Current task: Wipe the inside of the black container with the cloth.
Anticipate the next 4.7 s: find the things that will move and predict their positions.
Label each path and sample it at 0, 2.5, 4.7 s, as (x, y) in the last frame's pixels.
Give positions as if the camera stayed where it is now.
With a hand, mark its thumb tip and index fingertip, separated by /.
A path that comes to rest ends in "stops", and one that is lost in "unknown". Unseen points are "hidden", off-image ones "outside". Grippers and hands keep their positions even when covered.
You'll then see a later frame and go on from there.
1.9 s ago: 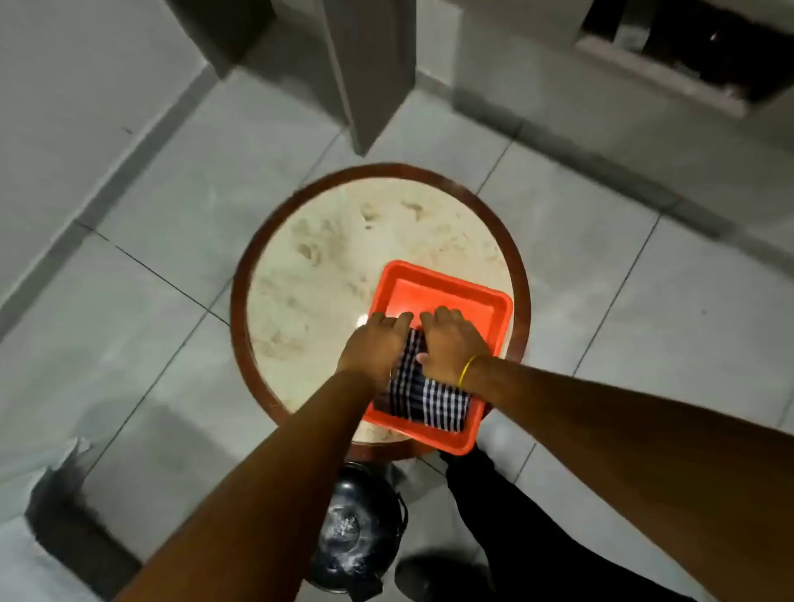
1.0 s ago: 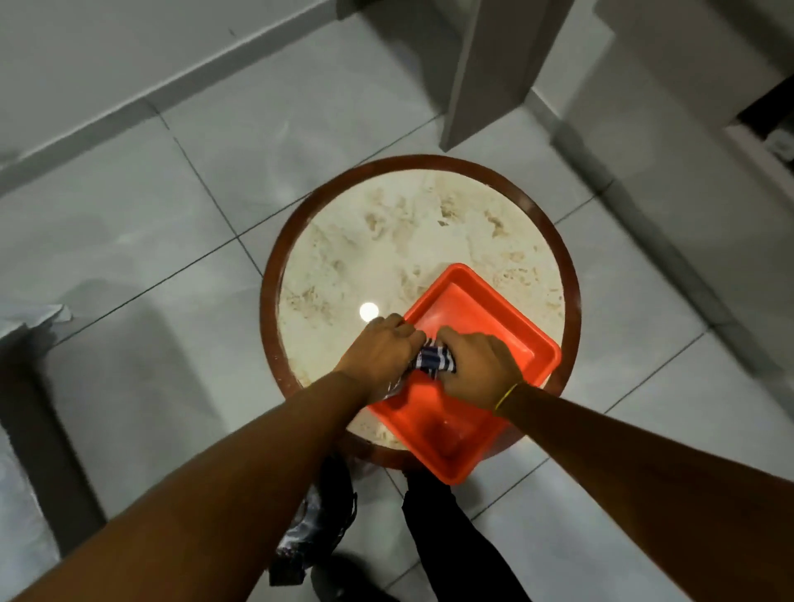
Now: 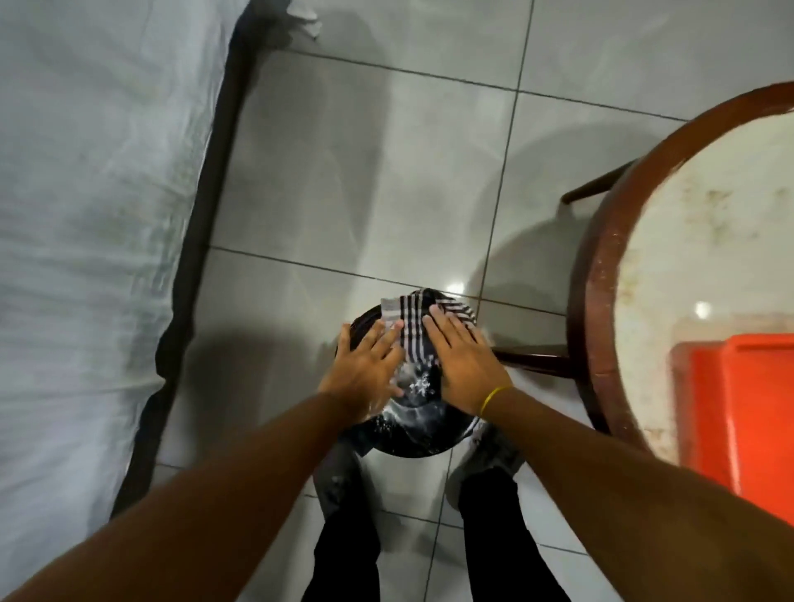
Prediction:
navy and white checked cloth: (419, 325) (431, 422) (455, 402)
left hand: (401, 383)/(398, 344) (362, 336)/(356, 367) (354, 330)/(351, 368)
right hand: (439, 374)/(428, 315) (423, 411)/(474, 427) (422, 395)/(473, 388)

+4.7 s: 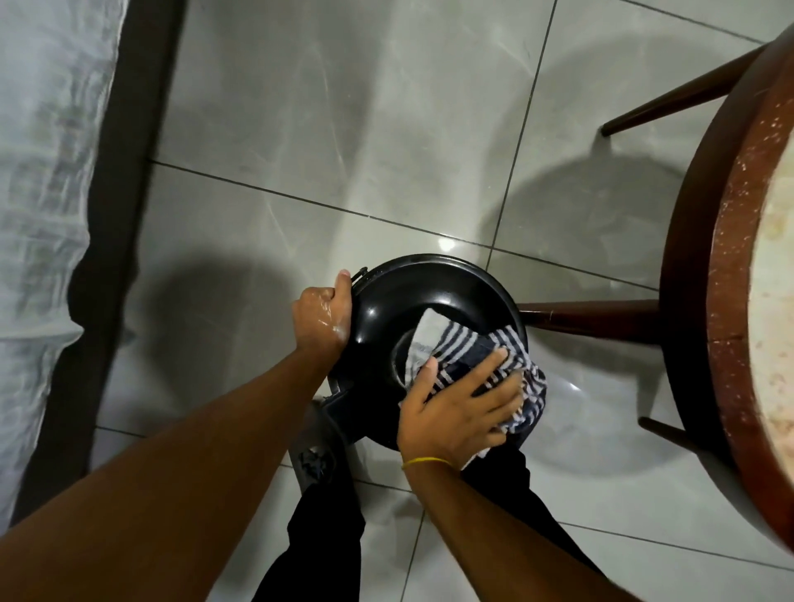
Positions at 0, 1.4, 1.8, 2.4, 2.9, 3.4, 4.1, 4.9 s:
navy and white checked cloth: (471, 370) (466, 390) (462, 375) (429, 376) (481, 361) (432, 292) (421, 291) (439, 376)
left hand: (342, 273)/(338, 322) (340, 281)/(337, 317) (344, 272)/(338, 316) (330, 293)/(328, 325) (363, 284)/(349, 328) (330, 255)/(346, 300) (321, 259)/(351, 298) (316, 282)/(324, 311)
right hand: (429, 359)/(493, 352) (422, 397)/(488, 369) (406, 371)/(476, 352) (385, 367)/(477, 372) (460, 324)/(525, 345) (356, 315)/(368, 268) (352, 319)/(361, 274) (437, 373)/(503, 348)

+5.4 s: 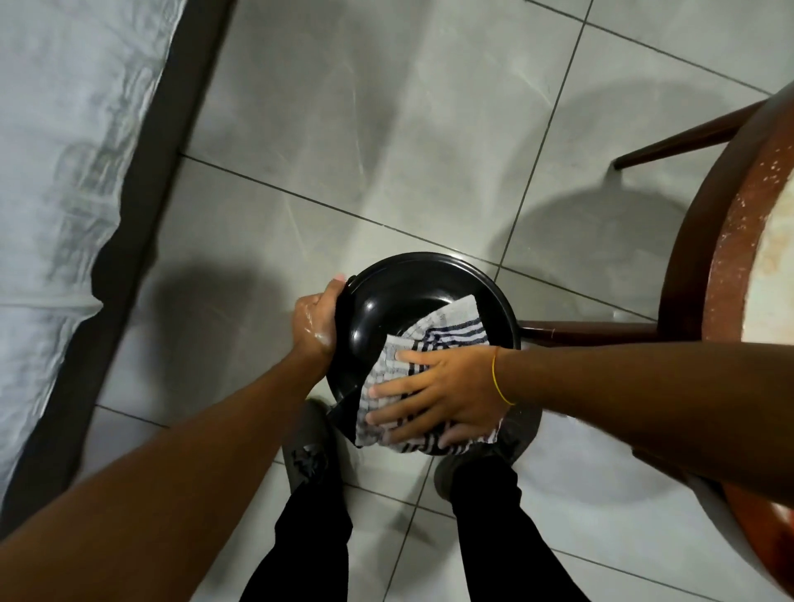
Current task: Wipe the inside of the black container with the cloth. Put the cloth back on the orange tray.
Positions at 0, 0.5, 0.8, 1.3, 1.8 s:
navy and white checked cloth: (428, 372) (411, 316) (440, 305) (450, 308) (587, 236)
left hand: (338, 276)/(336, 313) (319, 276)/(357, 309) (325, 279)/(336, 314) (443, 319)/(414, 238) (579, 286)/(552, 191)
right hand: (432, 432)/(383, 423) (357, 310)/(369, 262) (432, 264)/(468, 253) (455, 300)/(485, 291) (614, 264)/(651, 227)

